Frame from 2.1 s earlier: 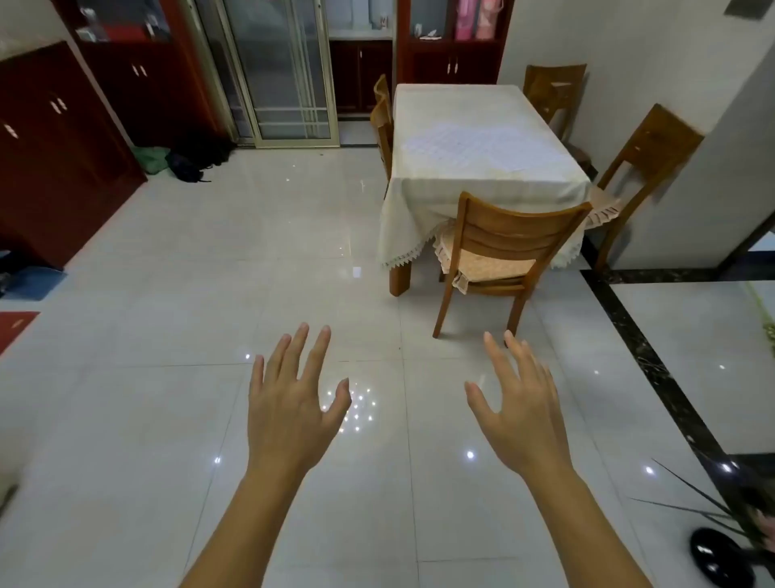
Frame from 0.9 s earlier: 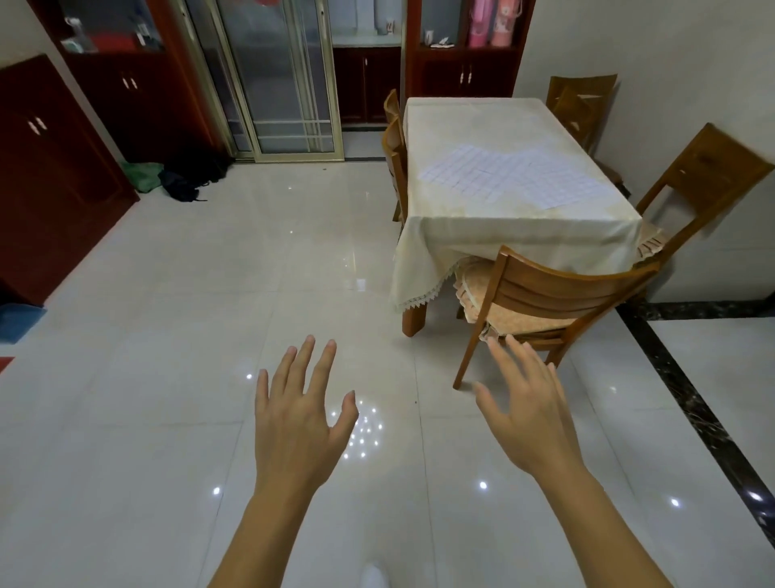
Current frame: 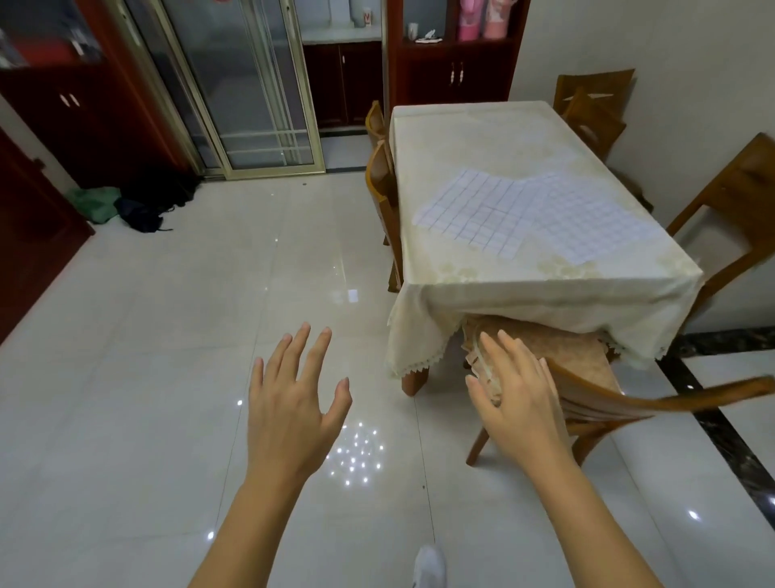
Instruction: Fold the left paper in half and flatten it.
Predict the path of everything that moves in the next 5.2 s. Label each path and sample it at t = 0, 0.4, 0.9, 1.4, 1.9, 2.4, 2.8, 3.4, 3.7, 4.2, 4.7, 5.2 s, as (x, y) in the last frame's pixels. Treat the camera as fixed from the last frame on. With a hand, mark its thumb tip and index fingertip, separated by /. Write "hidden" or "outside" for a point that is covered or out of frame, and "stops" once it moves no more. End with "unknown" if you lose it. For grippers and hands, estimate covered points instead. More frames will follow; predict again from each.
white grid-patterned paper: (481, 211) (481, 211) (481, 211) (481, 211) (481, 211) (481, 211) (481, 211) (476, 210) (475, 207) (464, 195) (464, 159) (472, 181)
left hand: (342, 382)/(324, 334) (379, 278)/(365, 251) (376, 199)/(372, 184) (401, 168)/(399, 155) (427, 167)/(417, 161) (438, 192)/(427, 191) (432, 197)/(424, 197) (435, 197)/(433, 195) (436, 198)/(434, 195) (419, 181)/(417, 182) (432, 156)/(430, 156) (459, 195)/(459, 190)
right hand: (475, 378)/(485, 335) (476, 278)/(482, 256) (458, 219)/(469, 203) (468, 189)/(479, 179) (487, 167)/(489, 156) (472, 191)/(462, 184) (457, 189)/(448, 186) (454, 190)/(447, 187) (452, 187)/(444, 185) (449, 174)/(450, 172) (469, 140)/(470, 138) (501, 179)/(498, 173)

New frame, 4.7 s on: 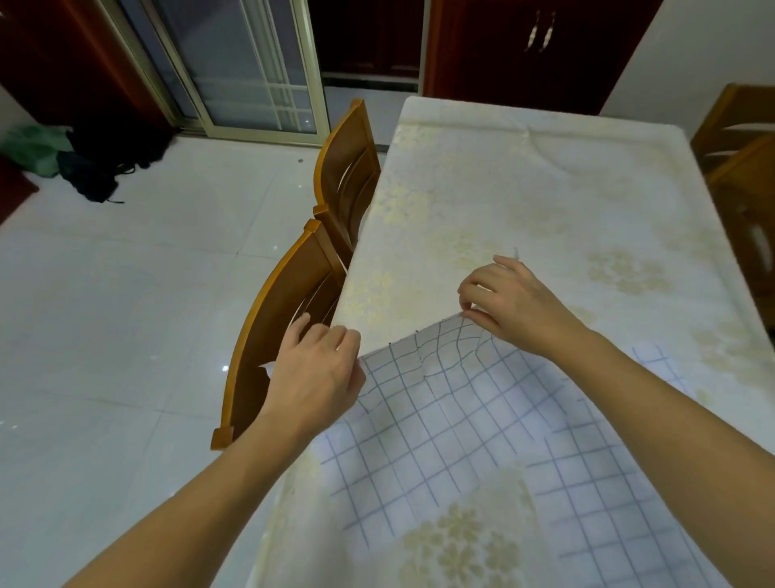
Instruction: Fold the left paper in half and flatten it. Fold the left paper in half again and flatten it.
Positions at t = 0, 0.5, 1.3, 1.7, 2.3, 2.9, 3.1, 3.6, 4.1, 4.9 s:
white grid-patterned paper: (424, 412) (446, 424) (434, 448) (428, 450) (435, 446) (438, 447) (439, 445) (439, 437) stops
left hand: (355, 364)/(352, 355) (394, 483)/(403, 462) (397, 443)/(380, 400) (391, 457)/(365, 413) (404, 460)/(385, 411) (410, 457)/(391, 410) (408, 458)/(389, 411) (411, 421)/(412, 388) (431, 375)/(455, 357) (515, 336)/(517, 330)
right hand: (469, 313)/(472, 309) (525, 416)/(520, 409) (496, 378)/(489, 354) (485, 367)/(489, 337) (468, 367)/(477, 329) (456, 374)/(463, 336) (473, 361)/(479, 325) (500, 365)/(510, 336) (516, 416)/(538, 393) (550, 380)/(559, 375)

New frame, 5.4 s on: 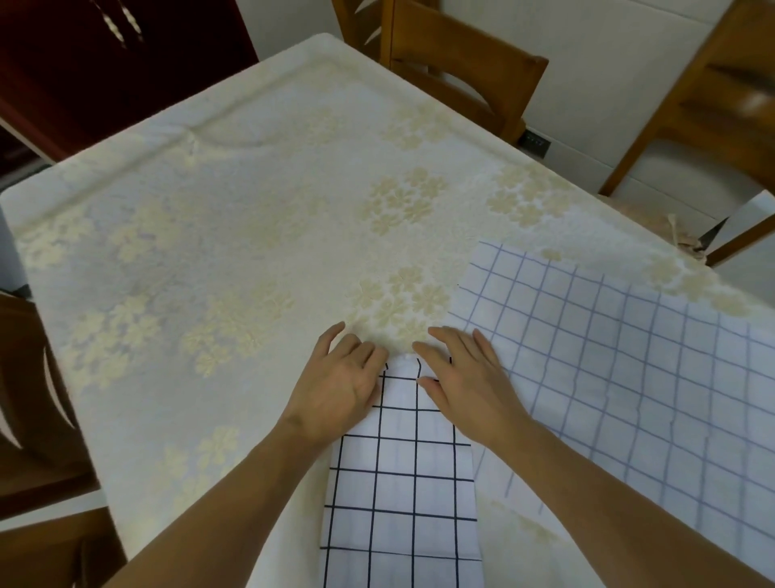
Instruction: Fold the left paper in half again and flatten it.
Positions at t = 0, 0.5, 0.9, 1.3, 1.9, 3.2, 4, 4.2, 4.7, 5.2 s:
white grid-patterned paper: (402, 491) (401, 516) outside outside outside outside outside outside outside outside
left hand: (366, 374)/(371, 367) (349, 422)/(356, 414) outside outside outside outside outside outside outside outside
right hand: (427, 378)/(425, 351) (426, 398)/(426, 404) outside outside outside outside outside outside outside outside/(426, 576)

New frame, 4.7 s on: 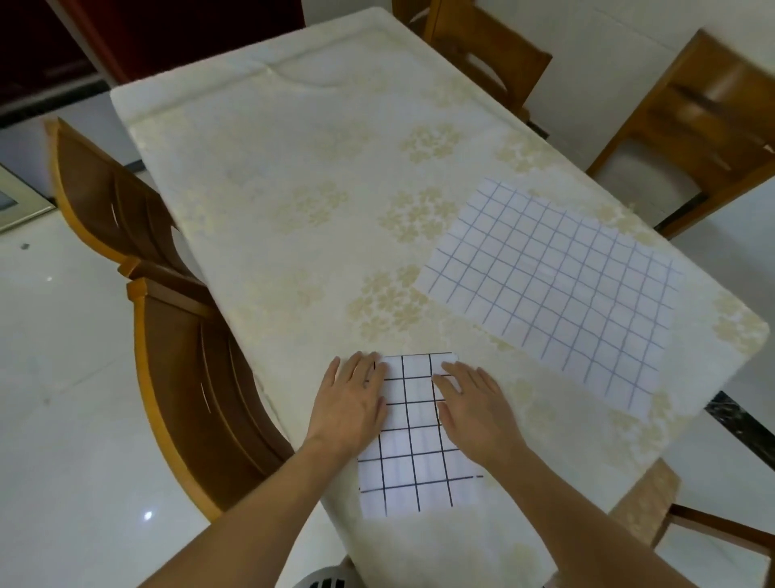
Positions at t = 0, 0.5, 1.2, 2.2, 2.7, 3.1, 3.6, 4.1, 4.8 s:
white grid-patterned paper: (417, 433) (415, 434) (418, 427) (440, 313) (445, 457) (448, 451) (435, 433) stops
left hand: (379, 402)/(376, 375) (370, 376)/(373, 356) (384, 353)/(383, 350) (401, 335)/(408, 325) (418, 546)/(426, 527) (432, 499)/(433, 487) (402, 416)/(403, 402) (429, 441)/(415, 397) (423, 449)/(415, 403)
right hand: (445, 408)/(440, 383) (433, 374)/(429, 357) (424, 363)/(424, 355) (472, 335)/(468, 328) (485, 533)/(479, 526) (492, 493)/(487, 486) (470, 415)/(462, 399) (439, 436)/(446, 397) (440, 444)/(456, 400)

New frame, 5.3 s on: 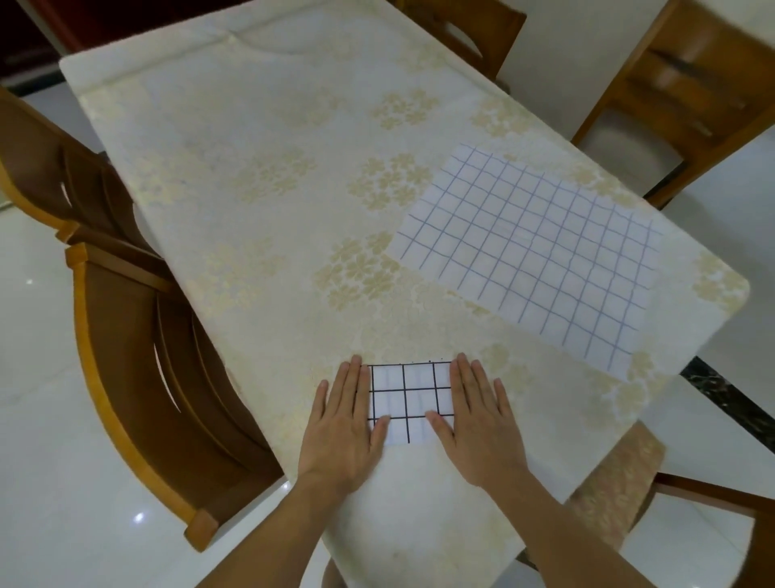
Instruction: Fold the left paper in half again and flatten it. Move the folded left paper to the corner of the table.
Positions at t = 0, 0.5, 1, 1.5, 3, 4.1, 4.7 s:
white grid-patterned paper: (408, 401) (408, 403) (409, 402) (414, 404) (352, 509) outside outside
left hand: (384, 413)/(360, 369) (348, 404)/(345, 402) (352, 397)/(347, 400) (358, 407)/(355, 399) (251, 546)/(269, 548) outside outside
right hand: (434, 408)/(460, 367) (465, 396)/(478, 397) (460, 391)/(465, 406) (474, 393)/(476, 402) (428, 459)/(430, 463) outside outside

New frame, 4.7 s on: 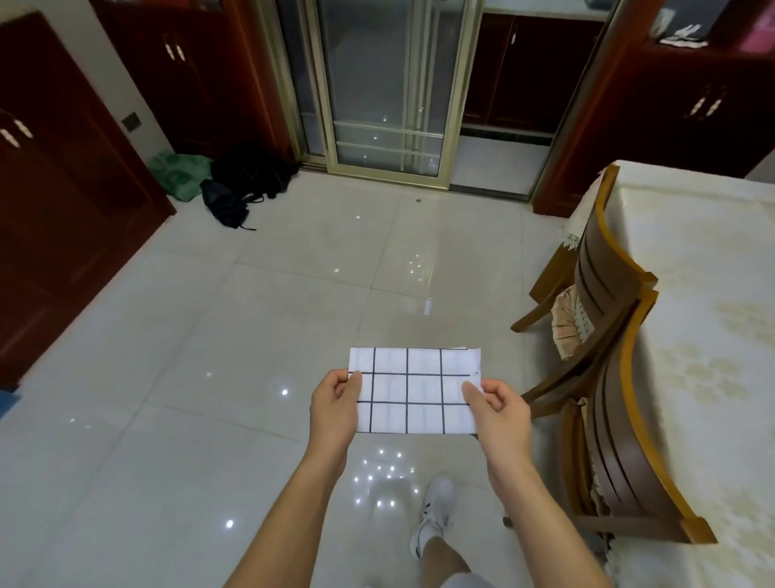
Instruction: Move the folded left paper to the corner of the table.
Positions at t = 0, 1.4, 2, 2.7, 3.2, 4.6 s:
white grid-patterned paper: (414, 390) (466, 168) (498, 140) (583, 113) (641, 118) (690, 193)
left hand: (356, 377)/(364, 386) (433, 160)/(436, 165) (470, 133)/(473, 137) (555, 106)/(558, 109) (621, 107)/(624, 108) (689, 176)/(689, 177)
right hand: (465, 387)/(466, 390) (500, 168)/(499, 170) (530, 141)/(530, 145) (613, 118)/(611, 118) (669, 127)/(664, 128) (700, 207)/(698, 213)

